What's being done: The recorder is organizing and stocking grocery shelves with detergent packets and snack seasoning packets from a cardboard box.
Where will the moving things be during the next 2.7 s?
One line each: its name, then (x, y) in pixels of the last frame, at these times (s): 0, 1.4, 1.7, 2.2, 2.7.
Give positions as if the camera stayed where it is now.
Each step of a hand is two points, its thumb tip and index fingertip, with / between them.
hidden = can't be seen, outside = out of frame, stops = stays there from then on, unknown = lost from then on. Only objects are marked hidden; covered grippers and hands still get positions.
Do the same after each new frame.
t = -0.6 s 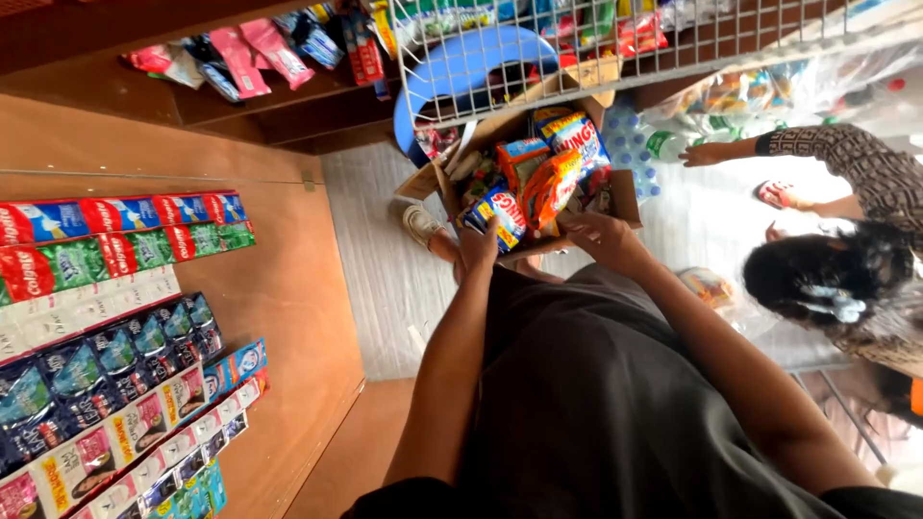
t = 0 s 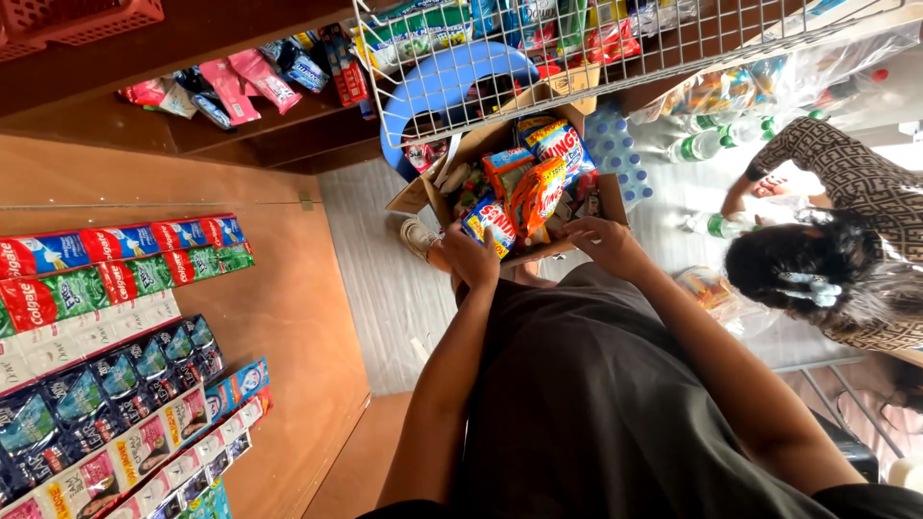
blue Wings detergent packet: (489, 226) (455, 229) stops
orange Wings detergent packet bundle: (535, 195) (533, 186) (522, 207) (537, 219) (552, 163)
left hand: (487, 226)/(461, 224) (520, 205)/(511, 178) (504, 238)/(490, 205) (507, 250)/(504, 211) (540, 202)/(546, 168)
right hand: (573, 238)/(566, 228) (592, 218)/(592, 201) (558, 239)/(575, 188) (550, 234)/(561, 188) (605, 157)/(562, 145)

